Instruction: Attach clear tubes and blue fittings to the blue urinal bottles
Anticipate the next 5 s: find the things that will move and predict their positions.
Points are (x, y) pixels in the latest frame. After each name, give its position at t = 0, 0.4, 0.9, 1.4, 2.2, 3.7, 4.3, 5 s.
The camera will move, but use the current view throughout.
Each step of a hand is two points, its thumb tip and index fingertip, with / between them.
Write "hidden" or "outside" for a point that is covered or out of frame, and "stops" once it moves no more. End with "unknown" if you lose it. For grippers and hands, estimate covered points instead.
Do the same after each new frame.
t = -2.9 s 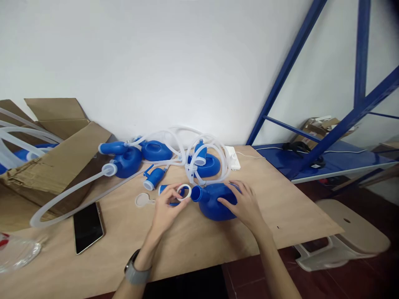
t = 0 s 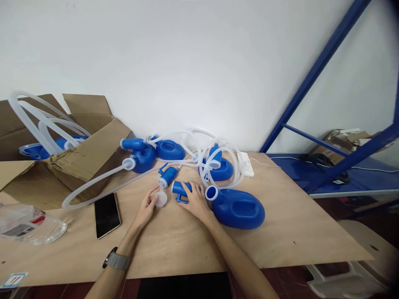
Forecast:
blue funnel fitting with handle: (181, 189) (176, 207) (189, 215) (189, 213) (187, 199) (188, 201) stops
translucent round cap: (160, 199) (163, 207) (177, 218) (177, 211) (174, 193) (176, 197) (179, 202) (177, 201)
left hand: (158, 193)/(160, 187) (162, 196)/(169, 194) (187, 223)/(188, 200) (187, 218)/(191, 193) (183, 193)/(181, 183) (185, 196)/(183, 186) (188, 204)/(185, 186) (186, 202)/(184, 188)
right hand: (181, 204)/(181, 183) (177, 216)/(171, 196) (193, 207)/(185, 205) (193, 200)/(183, 206) (192, 189)/(189, 187) (190, 191)/(190, 190) (191, 190)/(187, 189) (192, 189)/(186, 187)

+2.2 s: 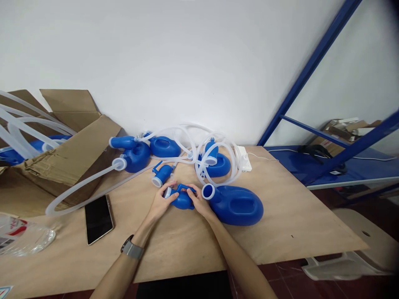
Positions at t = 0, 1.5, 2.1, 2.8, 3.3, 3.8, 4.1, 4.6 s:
blue funnel fitting with handle: (182, 199) (184, 201) (187, 205) (185, 204) stops
translucent round cap: (168, 194) (170, 198) (173, 204) (171, 202) stops
left hand: (178, 193)/(175, 183) (180, 196)/(178, 186) (182, 204)/(180, 186) (180, 202)/(179, 188) (180, 203)/(176, 191) (179, 203)/(176, 192) (179, 203)/(177, 194) (179, 203)/(177, 198)

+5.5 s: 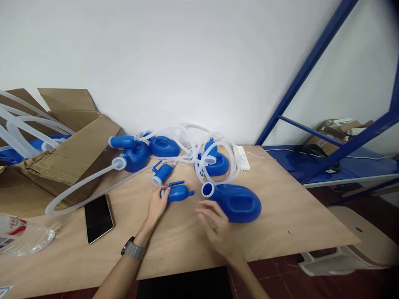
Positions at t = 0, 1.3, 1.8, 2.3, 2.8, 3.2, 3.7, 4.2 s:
blue funnel fitting with handle: (178, 193) (179, 190) (178, 190) (179, 175) (188, 170) (188, 169) (190, 169) (191, 171)
translucent round cap: (163, 194) (167, 195) (166, 195) (163, 185) (170, 169) stops
clear tube with end connector: (218, 161) hidden (215, 161) (216, 160) (221, 159) (220, 157) (227, 150) (227, 150)
left hand: (169, 187)/(169, 189) (178, 193)/(172, 185) (178, 193)/(172, 185) (178, 183)/(171, 174) (175, 166)/(172, 155) (182, 162)/(181, 161) (182, 161)/(179, 166) (184, 161)/(177, 170)

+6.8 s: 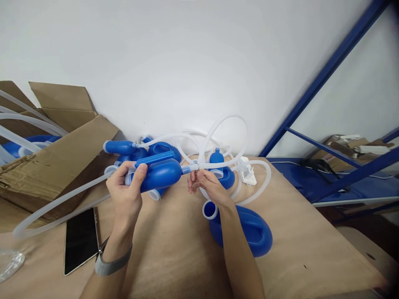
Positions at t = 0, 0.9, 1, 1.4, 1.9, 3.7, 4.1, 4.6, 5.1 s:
blue funnel fitting with handle: (159, 174) (160, 174) (160, 174) (159, 173) (156, 173) (137, 205) (135, 209) stops
translucent round cap: (129, 179) (130, 180) (131, 180) (129, 179) (126, 177) (119, 208) stops
clear tube with end connector: (228, 158) (229, 160) (229, 159) (226, 160) (224, 161) (190, 179) (199, 184) (188, 188) (189, 189)
left hand: (144, 164)/(142, 174) (148, 166)/(144, 172) (149, 166)/(145, 172) (146, 164)/(143, 174) (143, 164)/(138, 172) (145, 196)/(146, 174) (191, 179)/(188, 163) (200, 198)/(204, 194) (200, 231)/(211, 193)
right hand: (197, 170)/(193, 182) (188, 173)/(190, 187) (188, 174)/(190, 188) (186, 175)/(190, 188) (203, 174)/(197, 174) (242, 190)/(236, 175) (208, 189)/(203, 182) (193, 207)/(192, 209) (191, 193)/(183, 174)

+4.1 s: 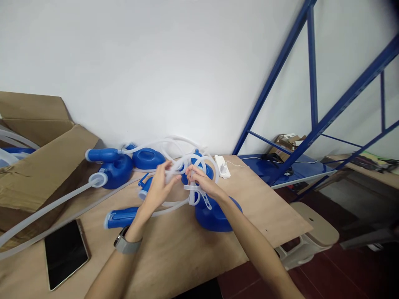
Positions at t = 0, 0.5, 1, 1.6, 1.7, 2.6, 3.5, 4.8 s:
blue urinal bottle: (216, 215) (216, 215) (216, 215) (216, 215) (216, 215) (218, 214) (220, 215) (222, 225)
clear tube with end connector: (184, 176) (175, 179) (176, 180) (175, 180) (174, 180) (178, 177) (182, 179) (183, 181)
left hand: (177, 173)/(174, 161) (186, 184)/(188, 183) (188, 210)/(194, 182) (187, 204)/(193, 180) (189, 204)/(194, 183) (197, 204)/(198, 191) (207, 201)/(204, 191) (203, 201)/(206, 201)
right hand: (191, 179)/(187, 175) (181, 193)/(180, 194) (178, 181)/(170, 170) (189, 176)/(189, 160) (207, 182)/(203, 167) (226, 205)/(228, 203) (227, 206)/(228, 203) (209, 202)/(210, 201)

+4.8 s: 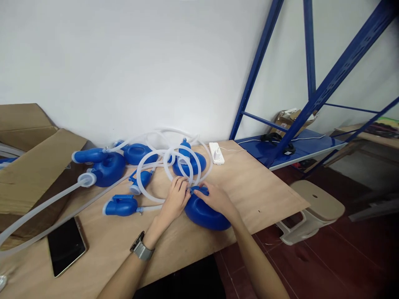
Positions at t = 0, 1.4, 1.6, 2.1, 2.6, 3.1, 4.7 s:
blue urinal bottle: (208, 211) (214, 218) (213, 218) (212, 218) (207, 220) (214, 222) (241, 164)
blue funnel fitting with handle: (122, 206) (124, 206) (124, 206) (133, 212) (146, 214) (192, 213) (246, 144)
translucent round cap: (105, 208) hidden hidden (114, 220) (120, 242) (183, 235) (236, 144)
clear tube with end connector: (169, 173) (170, 178) (171, 179) (176, 175) (182, 168) (196, 173) (282, 162)
left hand: (188, 190)/(192, 190) (122, 207)/(117, 196) (117, 217)/(113, 197) (128, 220)/(120, 207) (136, 230)/(138, 221) (195, 242)/(199, 243) (158, 229)/(163, 221)
right hand: (195, 191)/(198, 189) (208, 200)/(210, 198) (212, 207)/(210, 197) (211, 201)/(211, 194) (206, 205)/(205, 192) (212, 208)/(215, 206) (243, 151)/(249, 150)

